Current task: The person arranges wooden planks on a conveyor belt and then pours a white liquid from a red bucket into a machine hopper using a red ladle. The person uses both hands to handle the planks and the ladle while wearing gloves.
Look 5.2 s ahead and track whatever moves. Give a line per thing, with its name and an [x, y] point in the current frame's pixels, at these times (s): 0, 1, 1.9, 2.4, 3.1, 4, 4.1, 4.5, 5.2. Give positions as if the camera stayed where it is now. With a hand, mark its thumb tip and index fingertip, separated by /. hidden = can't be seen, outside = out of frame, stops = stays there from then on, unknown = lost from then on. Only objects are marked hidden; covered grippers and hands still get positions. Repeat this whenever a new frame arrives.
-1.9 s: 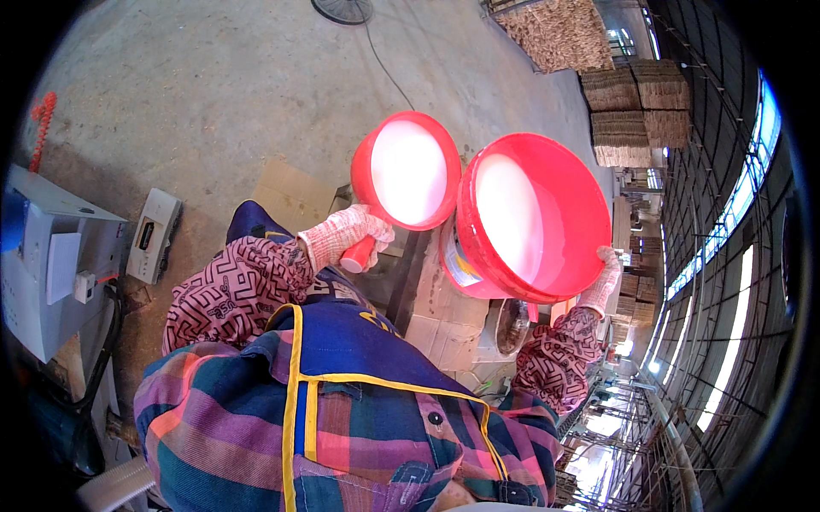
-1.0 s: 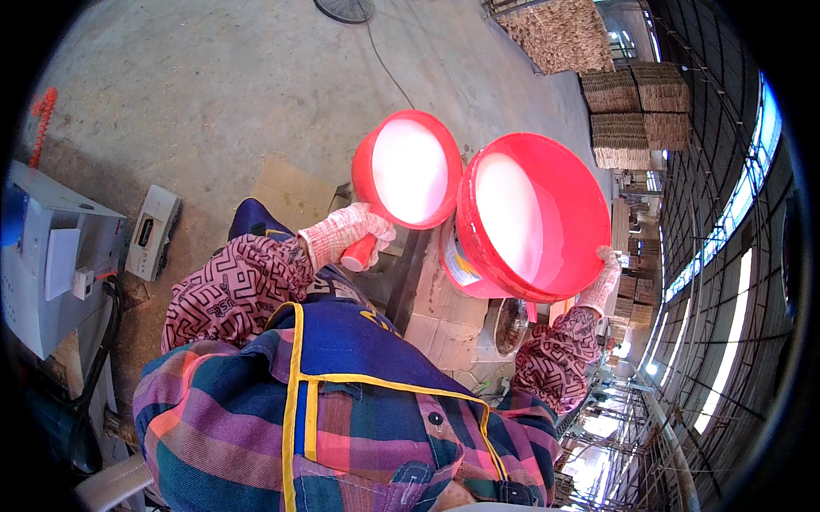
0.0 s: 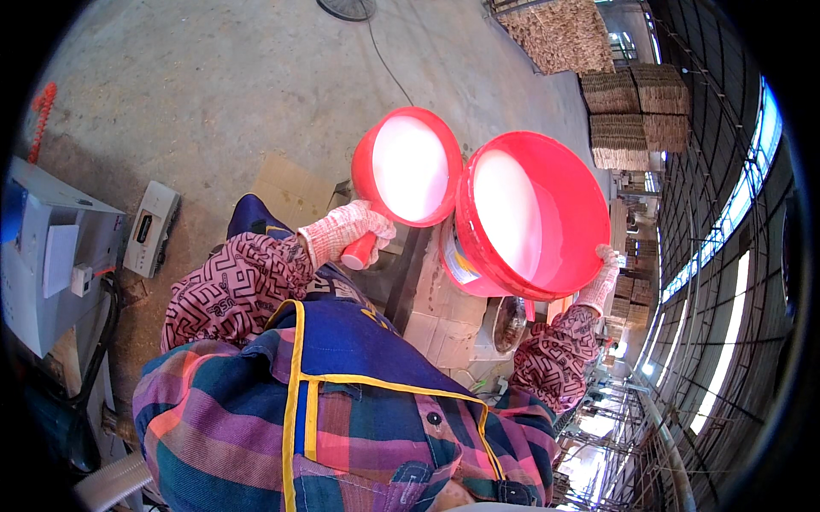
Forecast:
red plastic ladle: [406, 170] [406, 169] [406, 170] [406, 170] [411, 172] [432, 175] [435, 179] [419, 188] [363, 172]
large red bucket: [525, 215] [527, 216] [528, 216] [528, 217] [528, 221] [507, 233] [509, 237] [491, 223] [520, 208]
right hand: [603, 247]/[599, 242] [603, 247]/[600, 240] [604, 250]/[600, 244] [603, 252]/[600, 246] [604, 254]/[598, 248] [574, 279]/[565, 265] [570, 283]/[561, 269] [565, 288]/[559, 280] [375, 248]/[333, 251]

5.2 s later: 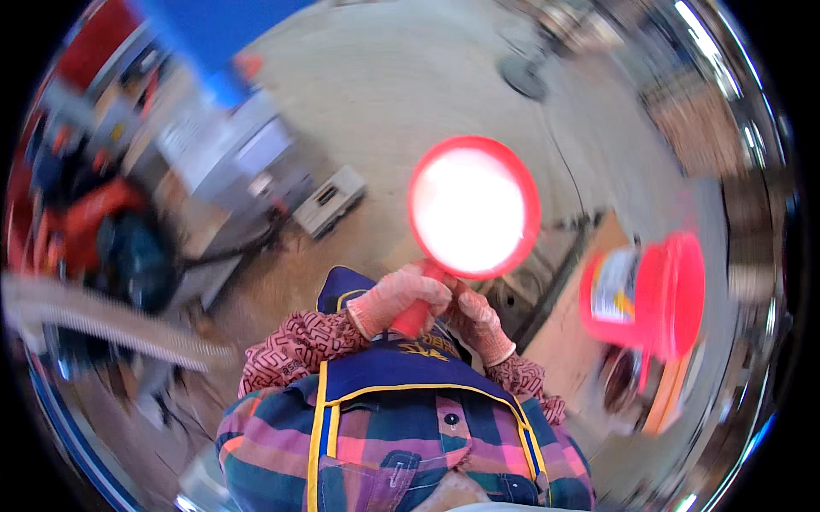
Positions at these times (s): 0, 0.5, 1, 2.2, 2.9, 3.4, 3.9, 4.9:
red plastic ladle: [473, 210] [453, 40] [84, 218] [48, 270] [41, 249] [47, 209] [56, 185] [52, 154]
left hand: [451, 286]/[455, 285] [504, 176]/[483, 154] [112, 292]/[122, 276] [53, 279]/[59, 270] [42, 250]/[47, 242] [47, 229]/[53, 221] [46, 222]/[51, 215] [46, 182]/[52, 176]
right hand: [472, 290]/[444, 278] [481, 150]/[454, 171] [133, 252]/[141, 264] [63, 276]/[71, 283] [49, 253]/[55, 259] [51, 226]/[57, 229] [78, 215]/[75, 208] [57, 173]/[62, 174]

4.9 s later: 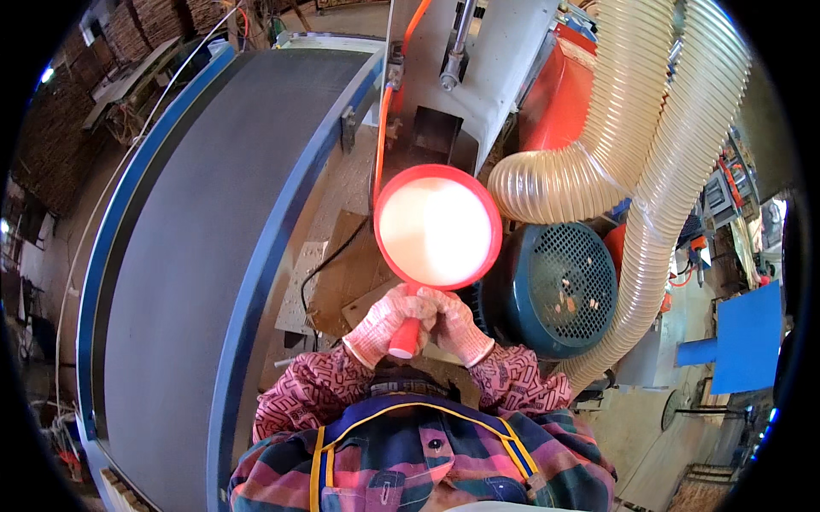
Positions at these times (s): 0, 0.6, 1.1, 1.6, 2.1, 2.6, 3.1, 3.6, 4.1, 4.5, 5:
red plastic ladle: [437, 229] [427, 204] [425, 193] [422, 182] [421, 177] [422, 180] [417, 186] [408, 187] [410, 182] [406, 177] [398, 177]
left hand: [426, 303]/[429, 297] [419, 270]/[424, 267] [424, 252]/[429, 257] [427, 232]/[435, 246] [426, 223]/[436, 243] [425, 223]/[434, 241] [424, 238]/[434, 238] [433, 230]/[442, 244] [427, 216]/[438, 234] [431, 248]/[443, 239] [437, 269]/[448, 253]
right hand: [426, 292]/[413, 288] [422, 268]/[410, 267] [428, 254]/[413, 259] [430, 239]/[419, 247] [425, 224]/[423, 239] [430, 235]/[411, 243] [443, 244]/[430, 256] [470, 244]/[472, 232] [456, 215]/[456, 201] [384, 293]/[401, 240] [379, 254]/[375, 216]

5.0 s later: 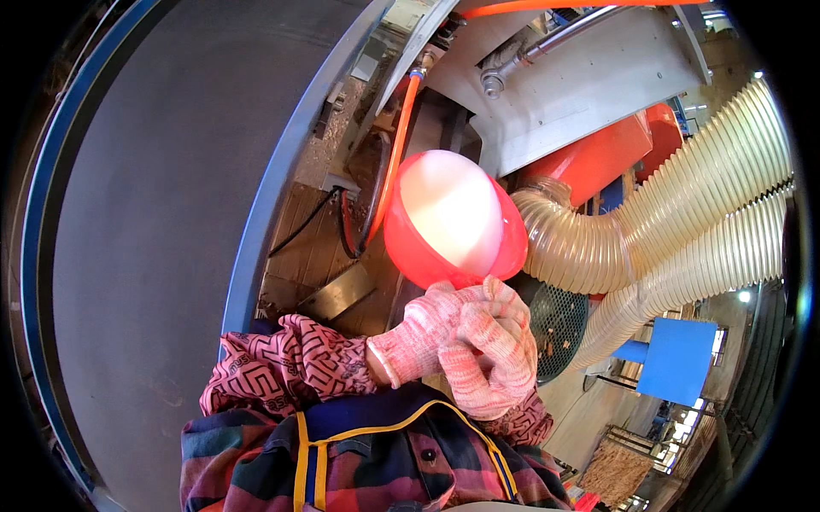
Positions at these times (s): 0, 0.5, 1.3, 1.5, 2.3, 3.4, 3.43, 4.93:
red plastic ladle: [454, 221] [450, 218] [451, 211] [450, 210] [456, 211] [463, 214] stops
left hand: [487, 341]/[496, 319] [481, 342]/[489, 316] [481, 292]/[498, 297] [485, 281]/[498, 295] [492, 271]/[506, 293] [498, 252]/[490, 312] [498, 252]/[489, 313] [516, 299]/[521, 317]
right hand: [446, 345]/[465, 322] [453, 344]/[473, 318] [478, 330]/[478, 313] [483, 331]/[485, 310] [516, 308]/[531, 272] [534, 284]/[576, 231] [534, 282]/[573, 233] [590, 179]/[598, 128]

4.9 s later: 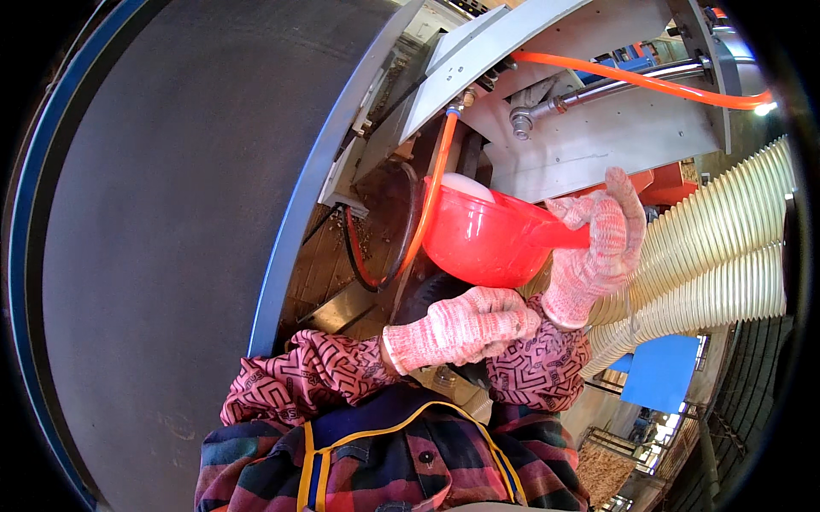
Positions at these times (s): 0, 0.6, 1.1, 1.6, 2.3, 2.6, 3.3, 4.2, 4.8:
red plastic ladle: [489, 233] [491, 217] [491, 202] [494, 198] [492, 210] [495, 204] [484, 197] [490, 195] [498, 195]
left hand: [529, 318]/[528, 332] [531, 332]/[528, 347] [537, 343]/[532, 358] [537, 339]/[537, 357] [530, 342]/[527, 353] [521, 336]/[515, 343] [535, 370]/[520, 366] [550, 441]/[551, 411] [542, 459]/[547, 425]
right hand: [605, 220]/[616, 172] [611, 153]/[604, 126] [601, 115]/[594, 99] [604, 96]/[592, 82] [565, 89]/[558, 88] [549, 81]/[545, 79] [540, 76]/[529, 76] [545, 67]/[552, 71] [552, 73]/[559, 70]

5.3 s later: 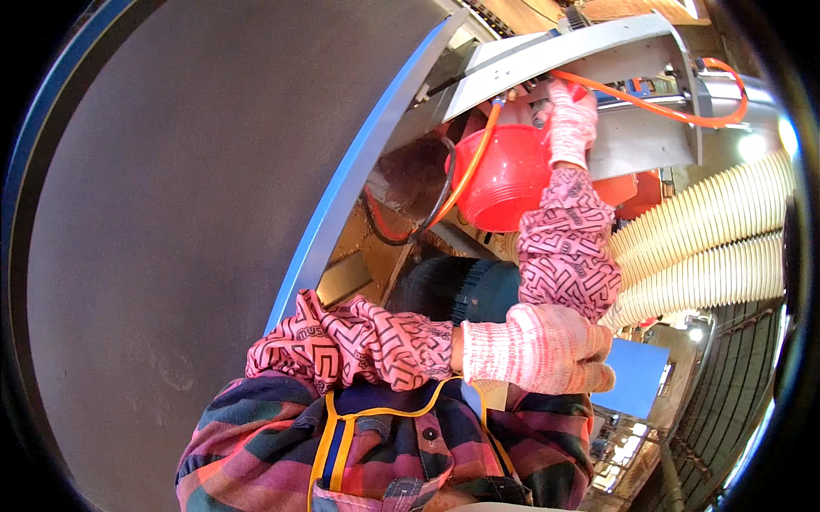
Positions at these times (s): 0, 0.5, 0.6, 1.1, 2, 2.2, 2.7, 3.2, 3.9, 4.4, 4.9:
red plastic ladle: [505, 177] [490, 164] [487, 161] [487, 158] [487, 155] [490, 161] [496, 171] [503, 171] [492, 169] stops
left hand: [591, 377]/[590, 363] [598, 407]/[606, 382] [586, 409]/[603, 395] [554, 423]/[580, 417] [570, 423]/[583, 407] [562, 417]/[566, 407] [559, 417]/[568, 406] [554, 410]/[567, 401] [549, 418]/[550, 396] [547, 423]/[550, 391] [548, 422]/[551, 398]
right hand: [552, 80]/[566, 82] [547, 83]/[574, 86] [544, 82]/[571, 83] [545, 84]/[568, 84] [544, 82]/[564, 87] [545, 85]/[568, 88] [538, 92]/[560, 97] [547, 93]/[564, 96] [528, 94]/[542, 96] stops

